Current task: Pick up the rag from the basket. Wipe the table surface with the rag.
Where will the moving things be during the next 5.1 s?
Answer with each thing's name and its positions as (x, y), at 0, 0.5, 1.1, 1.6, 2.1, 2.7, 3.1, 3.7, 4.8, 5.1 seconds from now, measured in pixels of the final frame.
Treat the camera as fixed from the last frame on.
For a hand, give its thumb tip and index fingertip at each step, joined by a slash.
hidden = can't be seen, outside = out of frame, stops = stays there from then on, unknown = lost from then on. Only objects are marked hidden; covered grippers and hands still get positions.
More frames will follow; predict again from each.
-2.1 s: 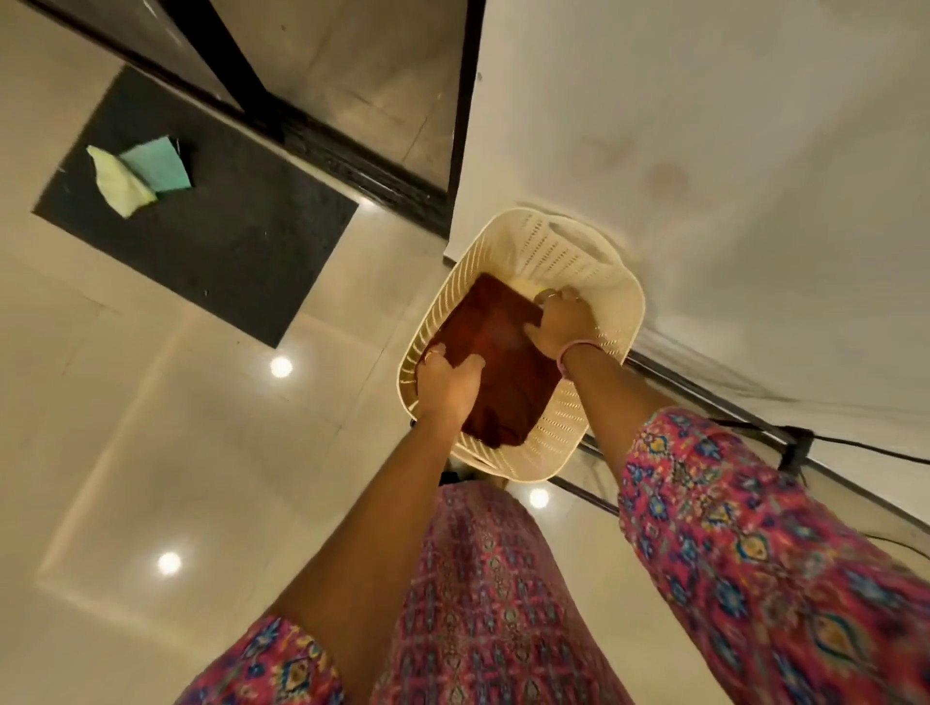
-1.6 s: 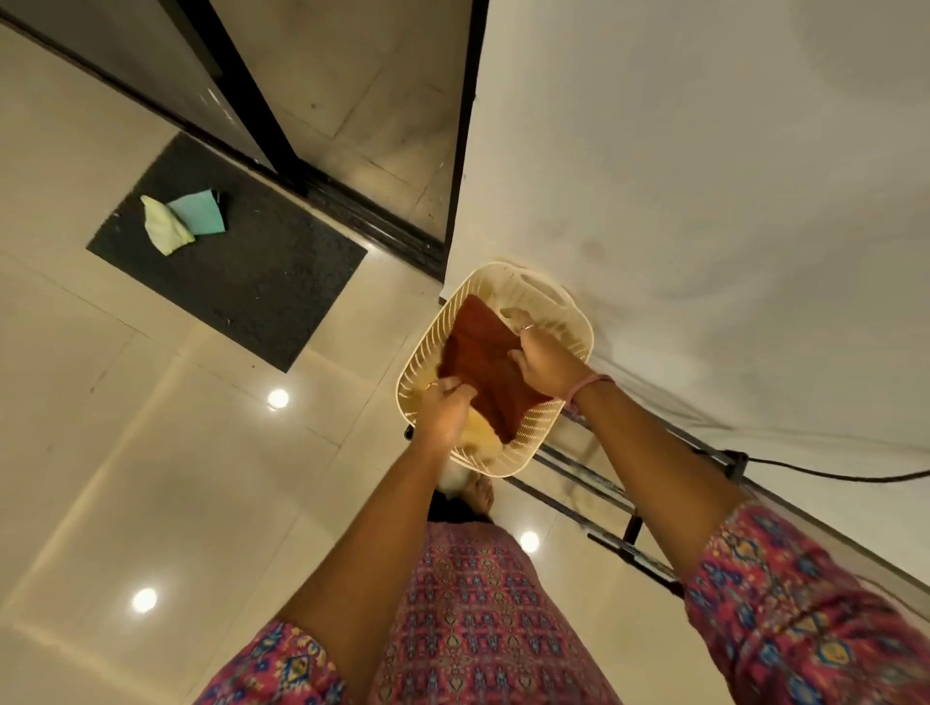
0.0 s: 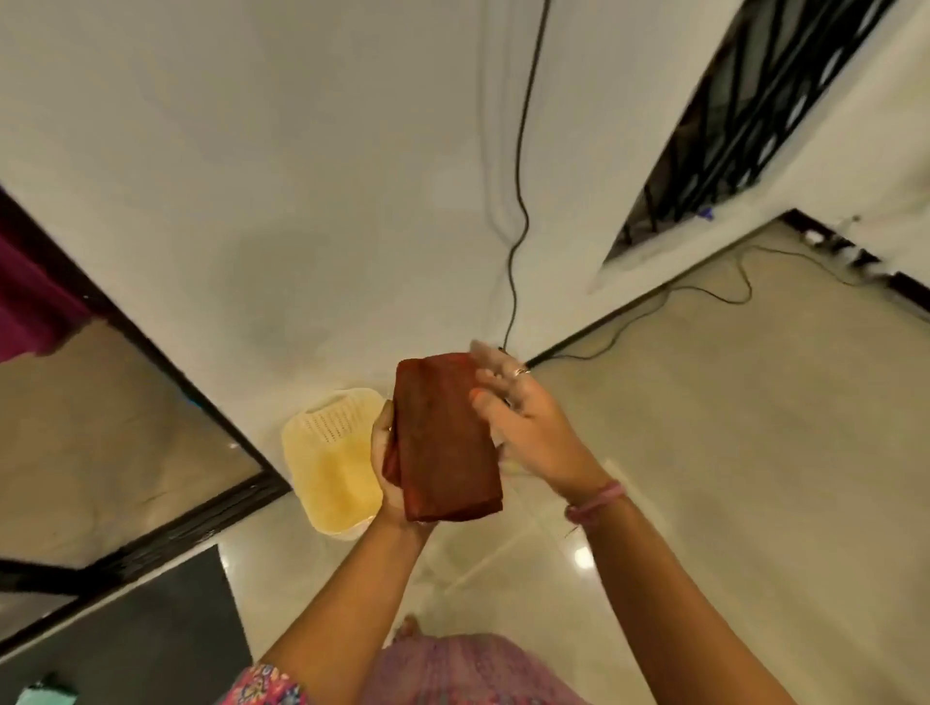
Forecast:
folded reddish-brown rag: (445, 436) (729, 631) outside outside outside hidden hidden hidden hidden outside
right hand: (474, 391)/(468, 342) (731, 576)/(754, 545) outside unknown

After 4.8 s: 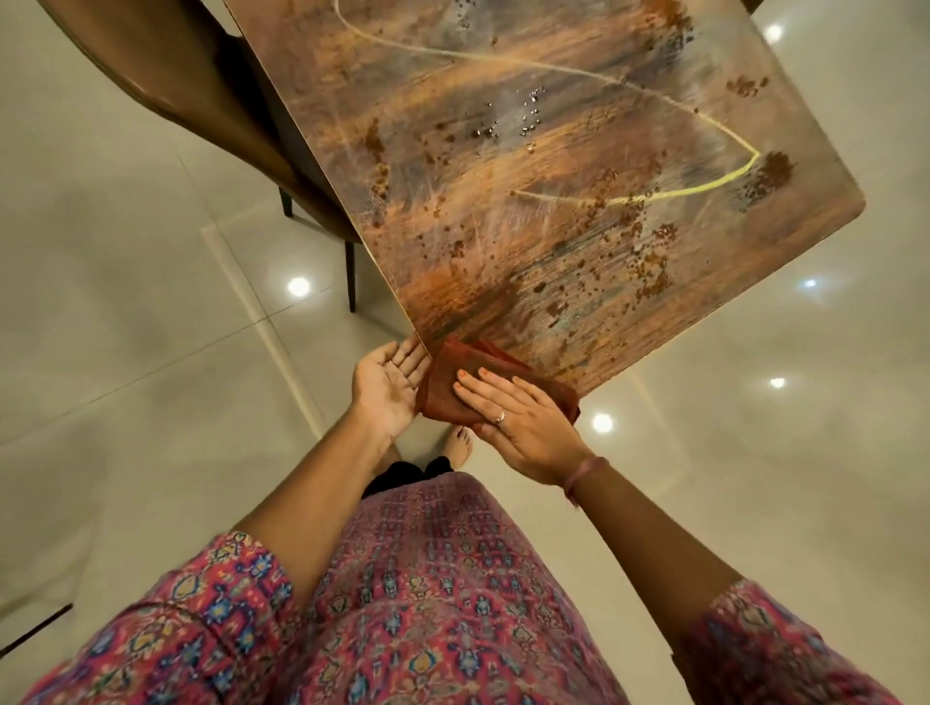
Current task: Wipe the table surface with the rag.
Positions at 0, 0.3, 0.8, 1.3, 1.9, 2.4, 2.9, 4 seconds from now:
folded reddish-brown rag: (487, 387) (469, 302) (551, 287) (607, 267) (615, 240) (676, 260) (656, 240) (459, 278)
left hand: (399, 345)/(424, 335) (397, 345)/(423, 337) (407, 340)/(431, 339) (439, 363)/(461, 376) (435, 366)/(463, 384) (443, 365)/(468, 381) (443, 365)/(471, 385) (421, 348)/(463, 347)
right hand: (480, 421)/(459, 381) (441, 320)/(441, 275) (515, 296)/(532, 257) (571, 273)/(592, 238) (580, 256)/(588, 214) (654, 276)/(657, 233) (637, 257)/(628, 215) (459, 302)/(425, 271)

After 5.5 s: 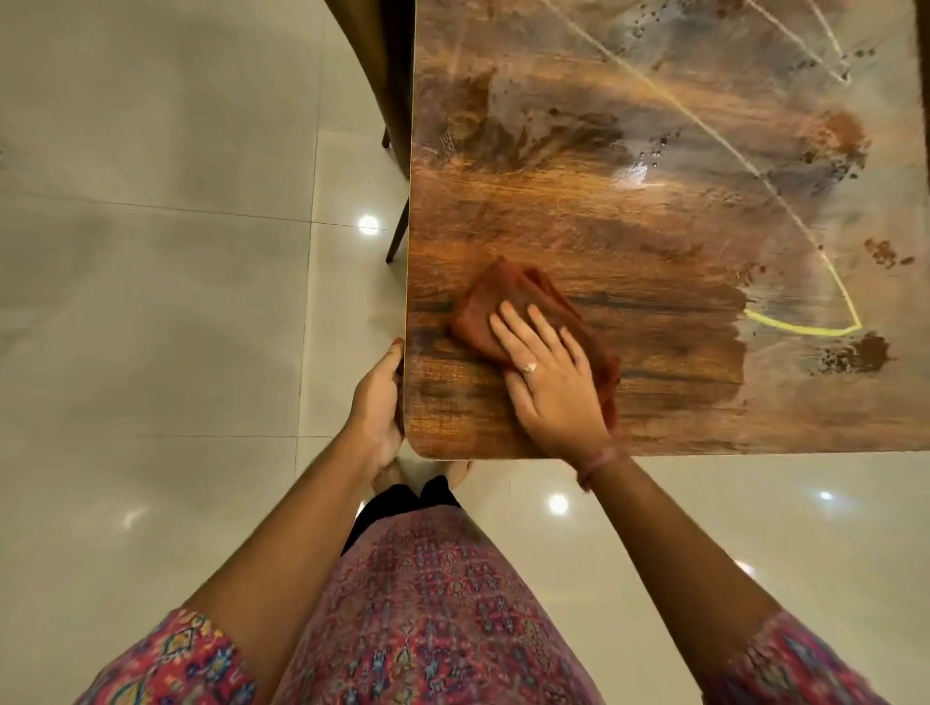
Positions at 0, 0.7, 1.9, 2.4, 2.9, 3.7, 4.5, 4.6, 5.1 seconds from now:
folded reddish-brown rag: (532, 337) (577, 365) (844, 384) (865, 304) (772, 320) (781, 361) (823, 325) (836, 293) (830, 305)
left hand: (401, 338)/(437, 344) (394, 414)/(434, 405) (572, 441)/(588, 440) (628, 446)/(627, 432) (644, 442)/(639, 424) (642, 439)/(653, 434) (642, 439)/(641, 443) stops
right hand: (507, 374)/(490, 320) (553, 387)/(545, 335) (804, 380)/(838, 347) (842, 305)/(850, 265) (758, 341)/(743, 301) (753, 378)/(763, 328) (798, 341)/(799, 295) (807, 299)/(820, 256) (805, 299)/(813, 267)

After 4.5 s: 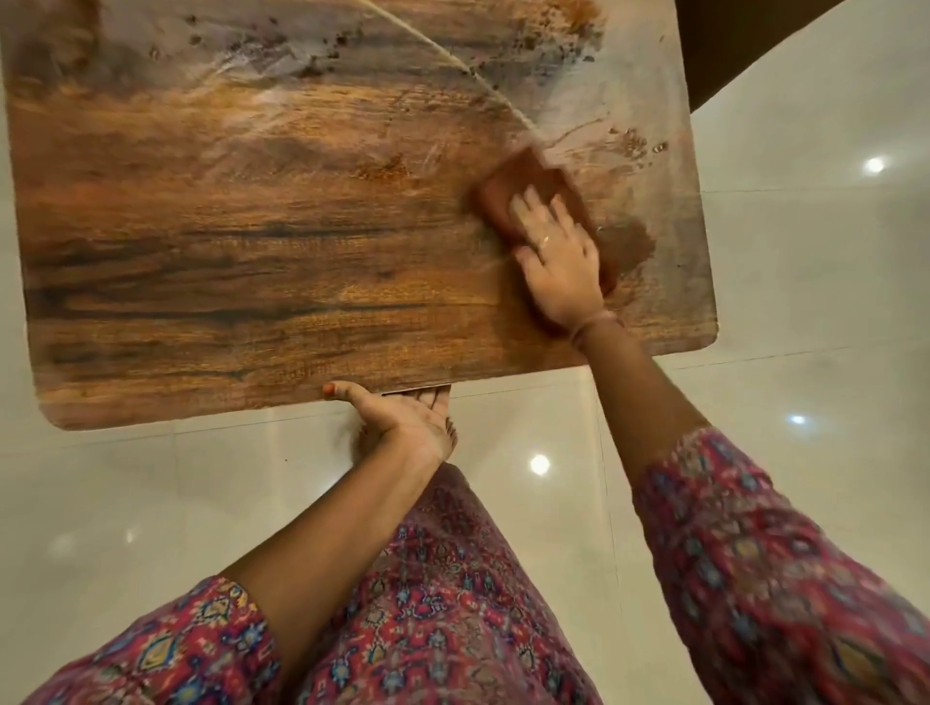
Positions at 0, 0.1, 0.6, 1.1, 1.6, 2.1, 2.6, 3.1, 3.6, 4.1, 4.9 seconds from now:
folded reddish-brown rag: (543, 225) (559, 188) (552, 203) (576, 273) (672, 259) (646, 273) (671, 298) (684, 208) (670, 96) (684, 294) (589, 89)
left hand: (328, 375)/(392, 383) (328, 379)/(387, 388) (329, 378)/(391, 386) (368, 372)/(428, 377) (509, 349)/(534, 358) (539, 341)/(578, 326) (532, 345)/(555, 330) (531, 344)/(544, 333) (535, 344)/(569, 339) (540, 341)/(551, 332) (532, 343)/(557, 329)
right hand: (520, 247)/(516, 196) (528, 199)/(538, 149) (518, 199)/(532, 163) (545, 261)/(571, 214) (647, 258)/(648, 204) (623, 291)/(605, 240) (645, 320)/(622, 272) (661, 200)/(674, 154) (657, 85)/(667, 43) (660, 307)/(638, 256) (565, 91)/(559, 37)

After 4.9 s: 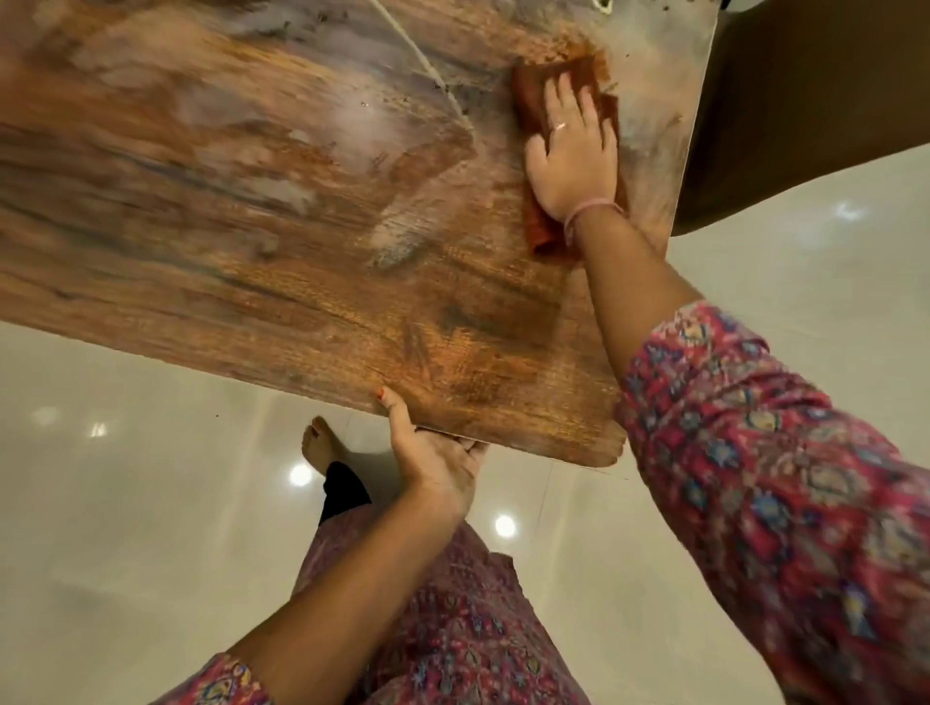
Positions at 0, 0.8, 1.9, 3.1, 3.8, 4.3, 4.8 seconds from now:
folded reddish-brown rag: (567, 148) (462, 185) (256, 239) (123, 191) (104, 169) (1, 211) outside
left hand: (388, 385)/(446, 383) (222, 350)/(302, 361) (110, 334)/(238, 357) (130, 338)/(225, 332) (8, 308)/(132, 297) outside outside
right hand: (536, 141)/(551, 86) (420, 186)/(438, 126) (223, 277)/(204, 212) (102, 242)/(57, 183) (96, 209)/(45, 162) (2, 262)/outside outside

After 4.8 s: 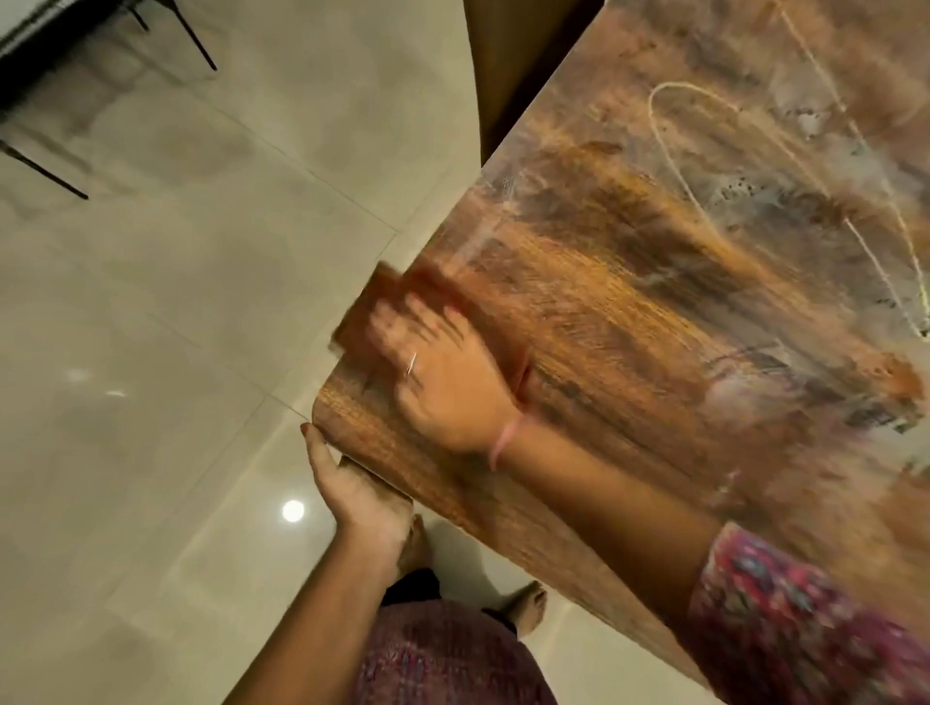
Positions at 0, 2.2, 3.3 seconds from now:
folded reddish-brown rag: (426, 342) (872, 392) (886, 519)
left hand: (316, 422)/(379, 404) (648, 637)/(668, 603) (695, 661)/(714, 637)
right hand: (401, 373)/(379, 316) (840, 383)/(856, 338) (851, 540)/(840, 479)

